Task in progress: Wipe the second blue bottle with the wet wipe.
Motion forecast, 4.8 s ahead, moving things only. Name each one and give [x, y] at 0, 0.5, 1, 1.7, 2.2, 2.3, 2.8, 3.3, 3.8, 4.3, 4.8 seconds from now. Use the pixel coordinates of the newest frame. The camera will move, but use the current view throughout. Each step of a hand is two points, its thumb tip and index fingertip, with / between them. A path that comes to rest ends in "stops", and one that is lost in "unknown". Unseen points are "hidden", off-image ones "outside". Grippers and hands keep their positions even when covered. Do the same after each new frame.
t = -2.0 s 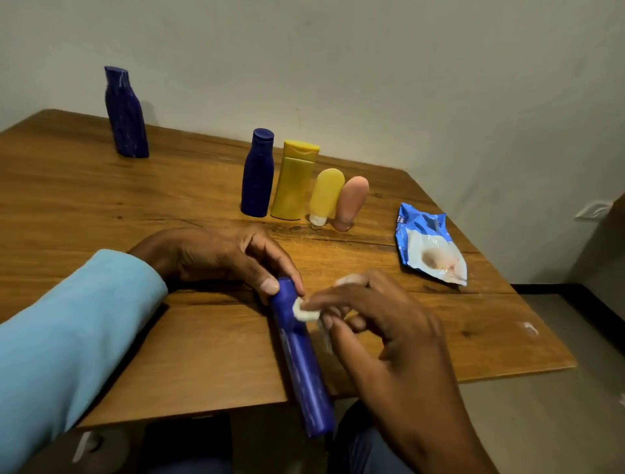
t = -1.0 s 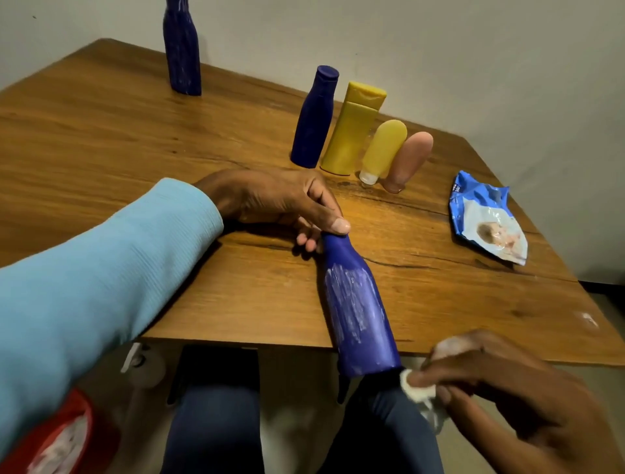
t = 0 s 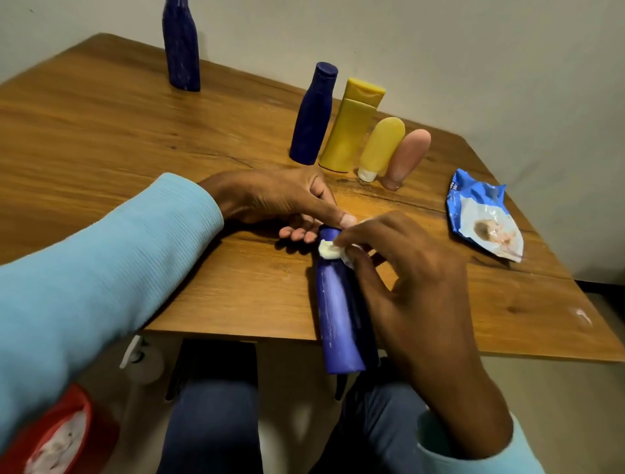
dark blue plastic bottle: [342, 303] [340, 303] [331, 302] [335, 302] [333, 305] [339, 304] [343, 307] [341, 299] [359, 295] [364, 286] [362, 284]
crumpled white wet wipe: [333, 251] [358, 299] [321, 389] [393, 368] [373, 401] [384, 381] [330, 293] [331, 331] [379, 327] [403, 291] [383, 329]
left hand: [354, 222]/[335, 240] [351, 224]/[325, 238] [352, 227]/[324, 240] [353, 228]/[332, 242] [354, 230]/[332, 245] [360, 226]/[326, 242] [362, 226]/[317, 241] [362, 226]/[318, 241] [361, 223]/[346, 244] [368, 215]/[350, 241] [368, 214]/[349, 239]
right hand: [350, 253]/[342, 243] [384, 310]/[368, 297] [345, 390]/[310, 391] [412, 370]/[395, 372] [398, 397]/[374, 402] [410, 383]/[387, 383] [357, 309]/[331, 285] [317, 358]/[316, 302] [376, 372]/[378, 316] [414, 311]/[403, 273] unknown

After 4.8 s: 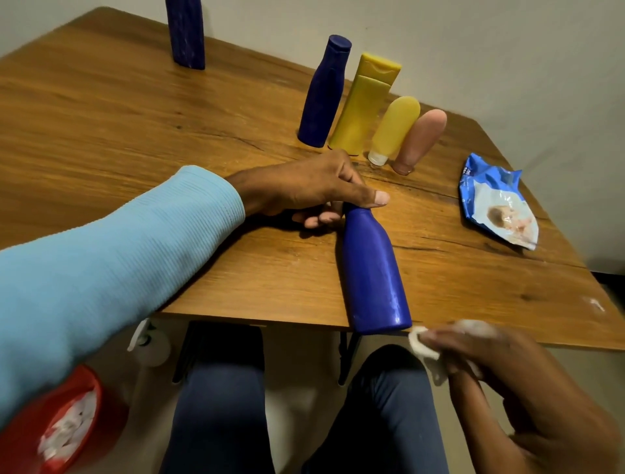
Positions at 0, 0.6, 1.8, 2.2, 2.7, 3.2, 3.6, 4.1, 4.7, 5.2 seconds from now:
dark blue plastic bottle: [373, 270] [375, 275] [374, 269] [389, 262] [375, 270] [378, 263] [363, 267] [367, 266] stops
crumpled white wet wipe: [398, 314] [372, 362] [407, 301] [428, 305] [386, 259] [383, 245] [385, 357] [388, 335] [421, 333] [380, 338]
left hand: [381, 197]/[361, 223] [390, 202]/[342, 224] [384, 191]/[352, 224] [374, 184]/[365, 208] [378, 188]/[365, 212] [377, 180]/[365, 208] [383, 190]/[359, 215] [383, 189]/[351, 217] stops

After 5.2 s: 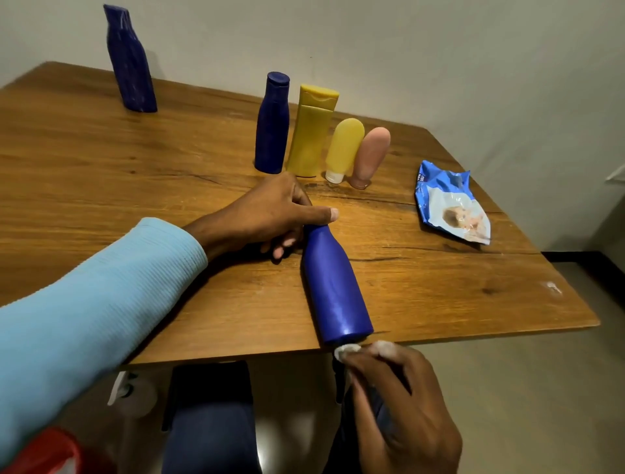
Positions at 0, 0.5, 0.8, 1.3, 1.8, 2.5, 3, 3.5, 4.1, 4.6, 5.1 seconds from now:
dark blue plastic bottle: [334, 284] [342, 210] [353, 215] [346, 209] [347, 204] [347, 201] [354, 203] [353, 201] [358, 197] [361, 199] [354, 185]
crumpled white wet wipe: [348, 353] [425, 278] [379, 132] [365, 190] [357, 159] [341, 182] [369, 143] [378, 166] [379, 132] [375, 141] [388, 241]
left hand: [337, 210]/[308, 239] [348, 165]/[334, 151] [368, 199]/[357, 162] [366, 191]/[366, 155] [365, 193]/[368, 153] [347, 201]/[363, 147] [367, 204]/[375, 170] [368, 218]/[374, 110] [373, 214]/[371, 120] [375, 222]/[383, 177] [350, 201]/[360, 164]
right hand: [351, 367]/[346, 350] [421, 301]/[411, 294] [394, 155]/[393, 124] [383, 196]/[369, 186] [381, 189]/[364, 156] [350, 206]/[348, 178] [385, 178]/[380, 149] [403, 200]/[394, 170] [406, 155]/[398, 135] [391, 177]/[382, 140] [414, 271]/[395, 242]

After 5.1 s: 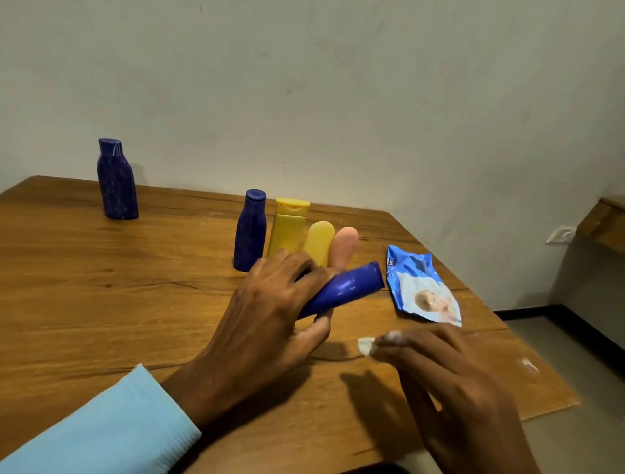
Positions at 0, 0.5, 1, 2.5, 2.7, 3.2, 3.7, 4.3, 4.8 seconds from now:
dark blue plastic bottle: [330, 294] [341, 314] [346, 327] [218, 212] [205, 218] [223, 227] stops
crumpled white wet wipe: [368, 346] [377, 307] [385, 326] [387, 352] [387, 353] [384, 354] [384, 354] [381, 354] [377, 353]
left hand: [328, 310]/[334, 274] [331, 326]/[348, 282] [342, 332]/[359, 296] [218, 223]/[207, 191] [202, 226]/[197, 200] [224, 237]/[220, 210] [222, 249]/[220, 215] [216, 218]/[184, 161] [232, 228]/[195, 167]
right hand: [397, 375]/[374, 350] [399, 316]/[390, 306] [396, 328]/[387, 321] [384, 351]/[389, 344] [381, 352]/[388, 345] [377, 354]/[384, 341] [374, 357]/[379, 344] [371, 357]/[377, 345] [371, 355]/[373, 345]

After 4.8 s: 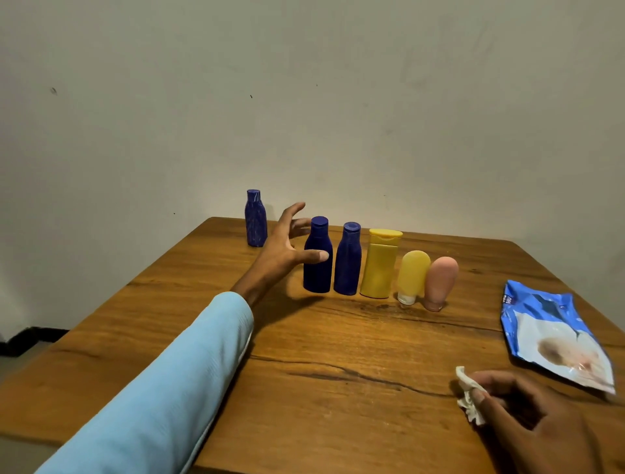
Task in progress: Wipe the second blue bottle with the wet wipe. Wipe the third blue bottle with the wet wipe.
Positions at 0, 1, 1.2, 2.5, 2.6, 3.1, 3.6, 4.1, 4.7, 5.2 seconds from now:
dark blue bottle with white streaks: [256, 219] [256, 219] [256, 219] [256, 219] [256, 219] [259, 222] [281, 268] [328, 368] [321, 367] [325, 365]
crumpled white wet wipe: [470, 396] [353, 227] [353, 227] [343, 319] [342, 319] [346, 321] [348, 316] [369, 354] [337, 355] [340, 317]
left hand: [328, 256]/[304, 207] [323, 272]/[306, 226] [322, 271]/[305, 227] [248, 232]/[229, 214] [253, 233]/[239, 215] [265, 236]/[260, 221] [285, 280]/[290, 267] [340, 379]/[342, 361] [333, 384]/[341, 362] [337, 382]/[341, 371]
right hand: [463, 397]/[463, 385] [349, 235]/[343, 222] [348, 232]/[342, 223] [339, 334]/[340, 320] [339, 330]/[338, 319] [346, 331]/[340, 323] [353, 325]/[346, 311] [380, 367]/[384, 343] [354, 378]/[346, 352] [352, 336]/[346, 315]

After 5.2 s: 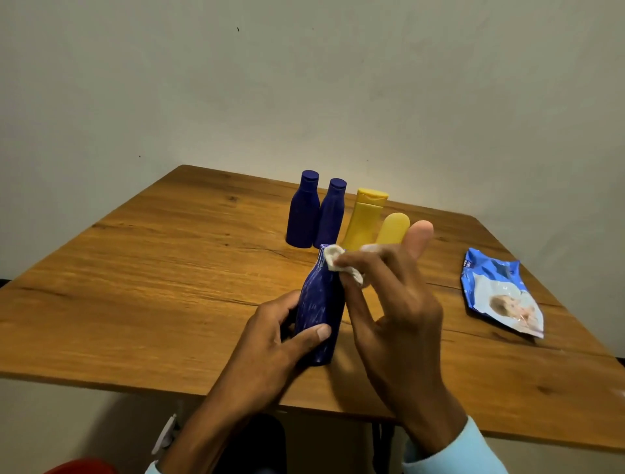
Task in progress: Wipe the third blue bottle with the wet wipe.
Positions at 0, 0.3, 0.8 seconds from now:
crumpled white wet wipe: [339, 261] [334, 310] [325, 314]
left hand: [329, 322]/[330, 313] [334, 333]/[338, 299] [332, 337]/[336, 289]
right hand: [349, 279]/[345, 259] [348, 330]/[341, 309] [328, 348]/[325, 311]

